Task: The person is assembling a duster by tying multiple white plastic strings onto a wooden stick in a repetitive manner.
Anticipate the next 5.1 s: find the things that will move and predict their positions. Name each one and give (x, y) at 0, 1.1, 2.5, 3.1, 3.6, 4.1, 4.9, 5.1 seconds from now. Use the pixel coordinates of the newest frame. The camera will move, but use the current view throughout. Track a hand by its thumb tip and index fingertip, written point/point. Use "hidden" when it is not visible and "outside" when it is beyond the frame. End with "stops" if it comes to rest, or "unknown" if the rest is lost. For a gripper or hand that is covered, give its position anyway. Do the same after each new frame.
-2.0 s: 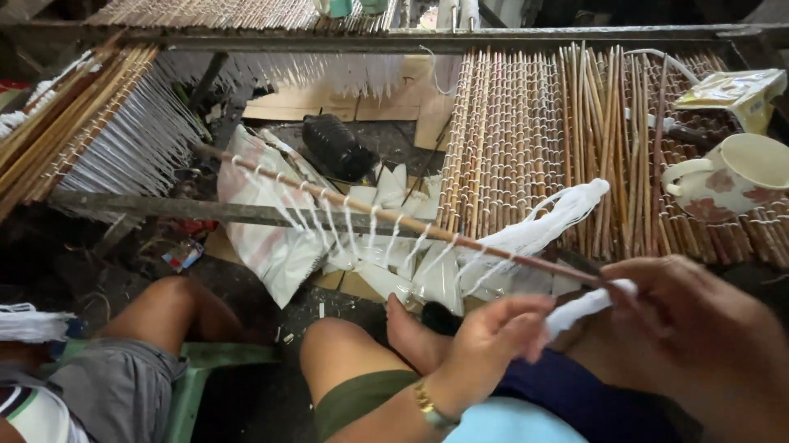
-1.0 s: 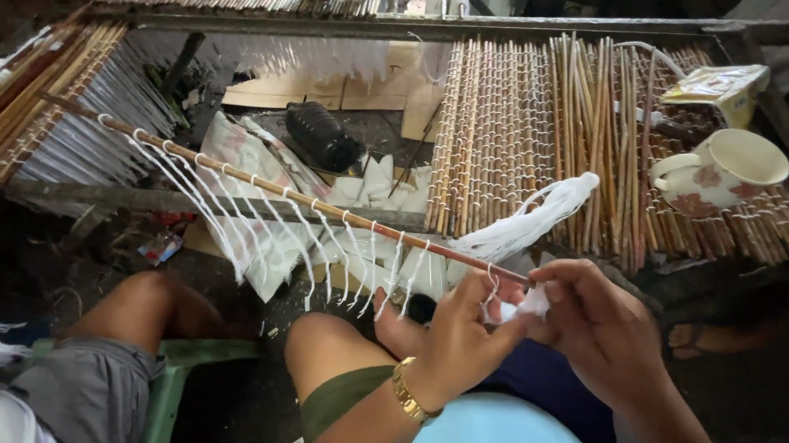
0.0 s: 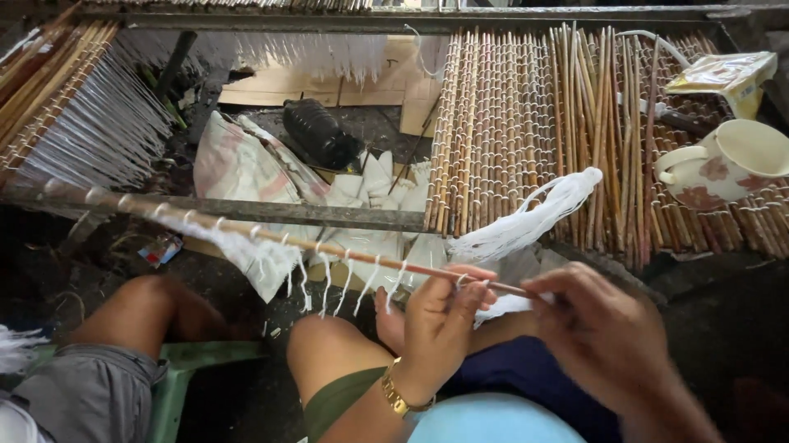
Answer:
wooden stick with tied white strings: (308, 245) (305, 253) (302, 226) (428, 131) (513, 106) (477, 3) (368, 107) (388, 108)
small bundle of white strings: (507, 306) (600, 348) stops
left hand: (480, 285)/(491, 276) (496, 294)/(509, 290) (460, 288)/(474, 295) (386, 328)/(396, 321) (234, 88)/(258, 65) (207, 10)/outside (308, 171)/(315, 175) (328, 181)/(336, 181)
right hand: (534, 302)/(532, 296) (533, 312)/(522, 301) (570, 298)/(548, 273) (751, 199)/(723, 183) unknown

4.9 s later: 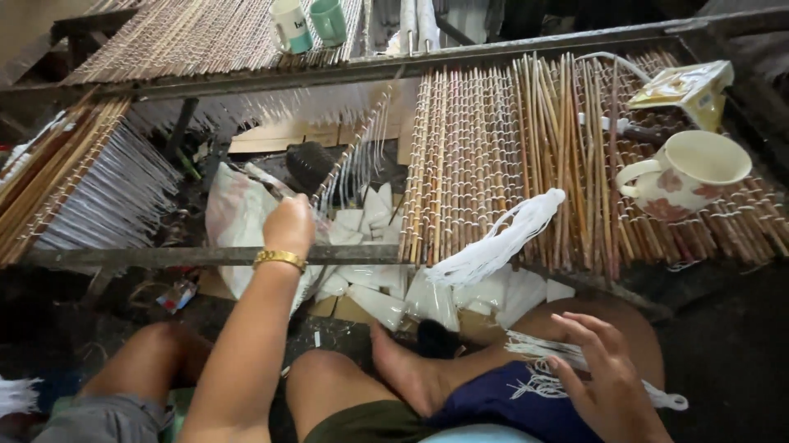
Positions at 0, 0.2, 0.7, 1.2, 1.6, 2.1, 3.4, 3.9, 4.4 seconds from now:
wooden stick with tied white strings: (350, 148) (368, 147) (410, 164) (419, 162) (409, 169) stops
small bundle of white strings: (565, 361) (565, 361) (565, 361) (594, 373) (549, 370) (477, 352) (328, 301) (323, 288) (336, 304)
bare pointed wooden stick: hidden hidden hidden hidden hidden hidden (548, 327) (516, 335) (455, 324)
left hand: (295, 212)/(302, 215) (314, 220)/(323, 219) (390, 232)/(392, 242) (418, 233)/(407, 212) (559, 396)/(564, 349) (479, 355)/(494, 359) (312, 280)/(314, 267) (322, 284)/(312, 266) (321, 285)/(336, 276)
right hand: (555, 361)/(555, 317) (564, 361)/(567, 318) (642, 359)/(648, 321) (679, 395)/(675, 391) (559, 357)/(547, 350) (589, 254)/(588, 223) (710, 397)/(684, 364) unknown

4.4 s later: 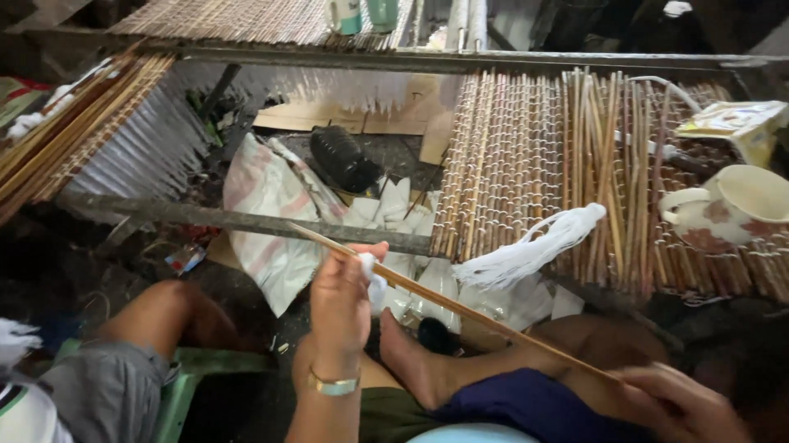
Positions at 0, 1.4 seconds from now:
small bundle of white strings: (375, 281) (510, 358)
bare pointed wooden stick: (481, 320) (463, 329)
left hand: (362, 260)/(375, 254) (429, 318)/(436, 306)
right hand: (628, 397)/(612, 382) (538, 359)/(521, 339)

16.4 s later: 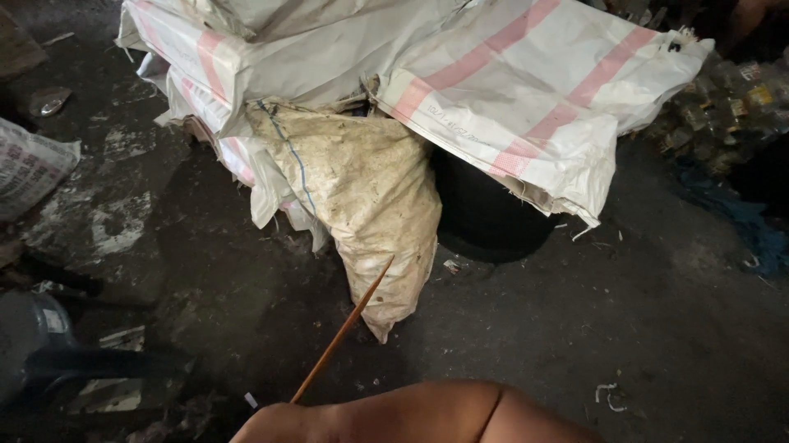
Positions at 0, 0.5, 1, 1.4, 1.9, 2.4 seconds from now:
small bundle of white strings: hidden hidden (266, 395) (267, 345) (261, 318) (268, 328)
bare pointed wooden stick: hidden hidden (296, 357) (228, 314) (229, 285) (228, 292)

